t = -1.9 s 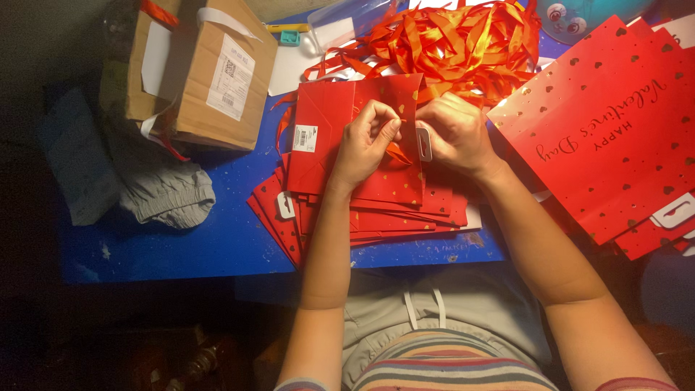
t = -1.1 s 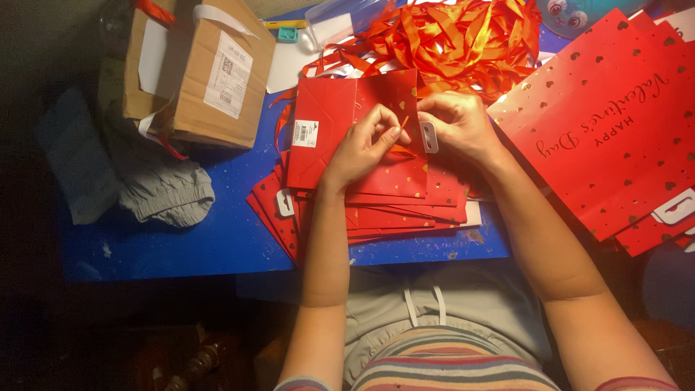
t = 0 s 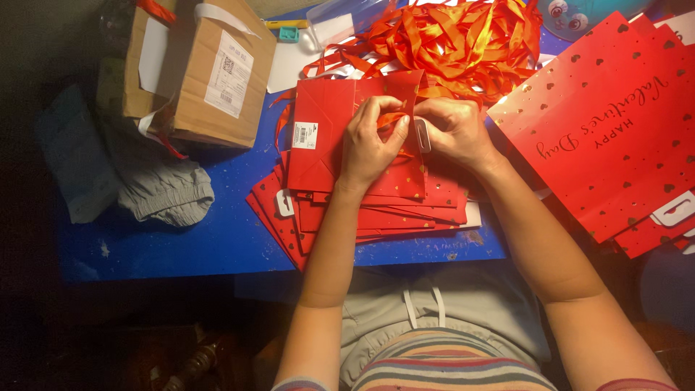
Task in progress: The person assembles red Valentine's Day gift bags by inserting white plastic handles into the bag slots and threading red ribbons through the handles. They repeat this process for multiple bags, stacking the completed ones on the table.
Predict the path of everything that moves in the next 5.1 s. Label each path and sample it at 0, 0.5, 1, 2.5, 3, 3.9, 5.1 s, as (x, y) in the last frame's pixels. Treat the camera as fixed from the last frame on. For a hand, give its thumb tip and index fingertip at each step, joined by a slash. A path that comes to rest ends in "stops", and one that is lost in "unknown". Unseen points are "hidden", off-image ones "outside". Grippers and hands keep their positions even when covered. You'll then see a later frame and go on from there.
red ribbon handle: (388, 128) (387, 140) (390, 145) (389, 144) (387, 140) (389, 134) (386, 132)
left hand: (403, 118)/(394, 111) (391, 107)/(385, 108) (403, 116)/(402, 112) stops

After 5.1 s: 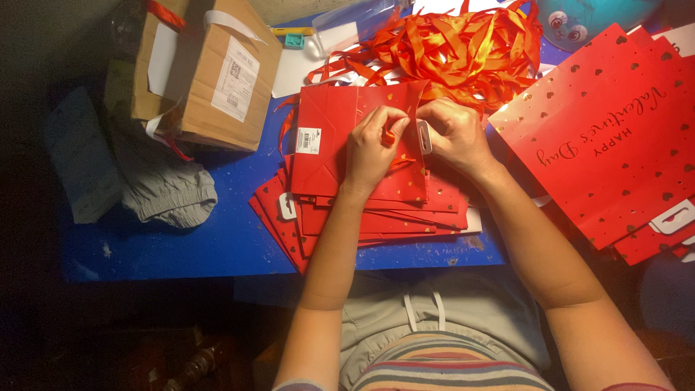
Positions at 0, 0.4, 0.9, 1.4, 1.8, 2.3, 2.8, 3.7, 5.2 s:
red ribbon handle: (389, 138) (390, 140) (389, 139) (388, 134) (385, 113) (360, 103) (361, 100) (361, 102) (356, 99)
left hand: (407, 119)/(399, 115) (407, 120)/(401, 115) (407, 122)/(399, 110) (418, 132)/(401, 124) (416, 171)/(407, 161) (411, 131)/(401, 126) (402, 123)/(396, 124) (415, 130)/(402, 128) (415, 132)/(397, 131)

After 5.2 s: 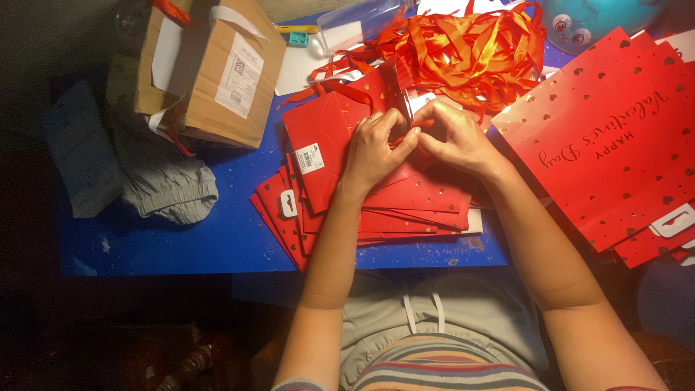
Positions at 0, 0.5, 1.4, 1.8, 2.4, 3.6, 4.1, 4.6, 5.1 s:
red ribbon handle: (359, 98) (358, 99) (350, 110) (353, 114) (345, 133) (348, 143) hidden hidden hidden
right hand: (419, 134)/(420, 123) (420, 129)/(421, 111) (418, 135)/(419, 125) (424, 121)/(424, 106) (423, 120)/(425, 107) (422, 129)/(421, 121) (425, 120)/(429, 116) (422, 132)/(424, 124) (429, 126)/(431, 127)

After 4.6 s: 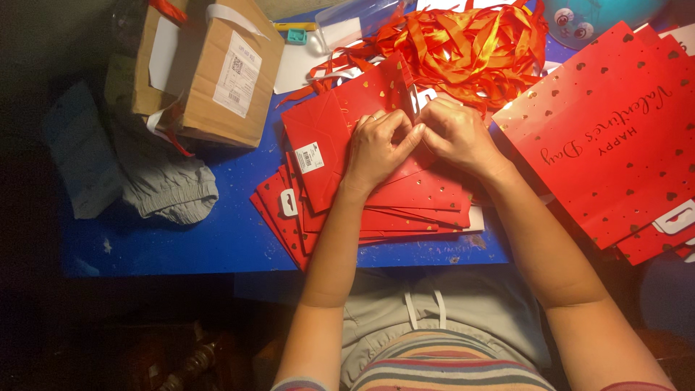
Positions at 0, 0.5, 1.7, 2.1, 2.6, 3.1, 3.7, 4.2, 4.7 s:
left hand: (423, 131)/(405, 134) (421, 129)/(407, 130) (414, 128)/(406, 123) (418, 128)/(405, 124) (411, 126)/(403, 122) (409, 128)/(408, 120) (410, 132)/(406, 124) (422, 129)/(404, 112) (389, 115)/(376, 93)
right hand: (422, 129)/(425, 121) (429, 123)/(432, 124) (425, 125)/(424, 112) (425, 130)/(427, 119) (431, 125)/(425, 116) (426, 129)/(427, 120) (429, 125)/(425, 117) (427, 128)/(422, 122) (446, 95)/(477, 41)

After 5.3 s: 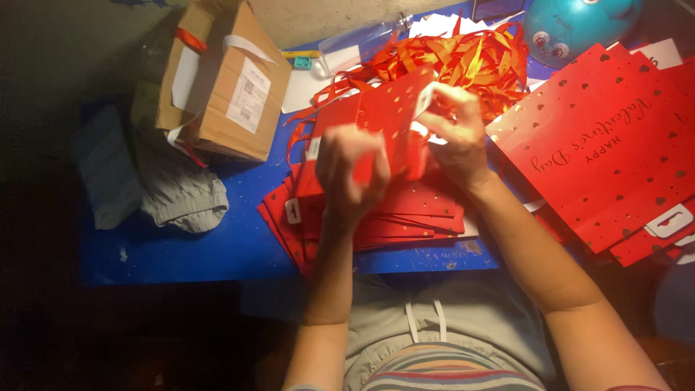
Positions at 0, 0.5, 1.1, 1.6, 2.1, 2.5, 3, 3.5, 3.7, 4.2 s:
red Valentine's gift bag: (364, 136) (345, 132) (370, 165) (367, 169) (366, 165) stops
left hand: (377, 149)/(373, 145) (420, 149)/(412, 138) (434, 131)/(411, 125) (421, 140)/(402, 141) (409, 135)/(399, 138) (413, 133)/(406, 135) (415, 132)/(410, 129) (413, 129)/(408, 111) (416, 132)/(413, 114) (430, 138)/(409, 138)
right hand: (427, 128)/(418, 114) (441, 128)/(434, 127) (430, 104)/(418, 96) (432, 123)/(423, 109) (436, 123)/(423, 120) (424, 136)/(418, 130) (427, 130)/(425, 124) (433, 120)/(430, 114) (430, 124)/(425, 114) (426, 133)/(422, 127)

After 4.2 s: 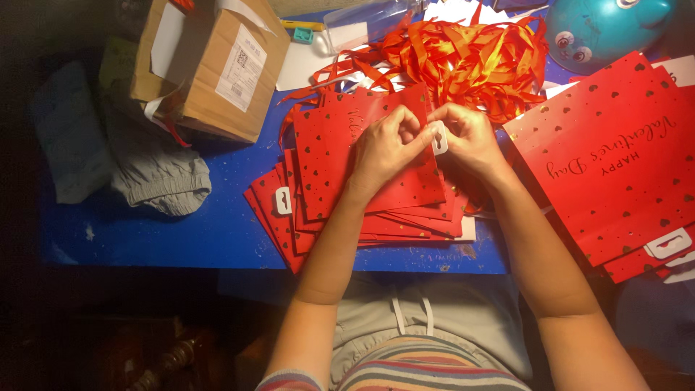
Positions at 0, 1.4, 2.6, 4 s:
left hand: (437, 135)/(413, 132) (413, 127)/(407, 124) (416, 130)/(410, 127) (419, 132)/(412, 121)

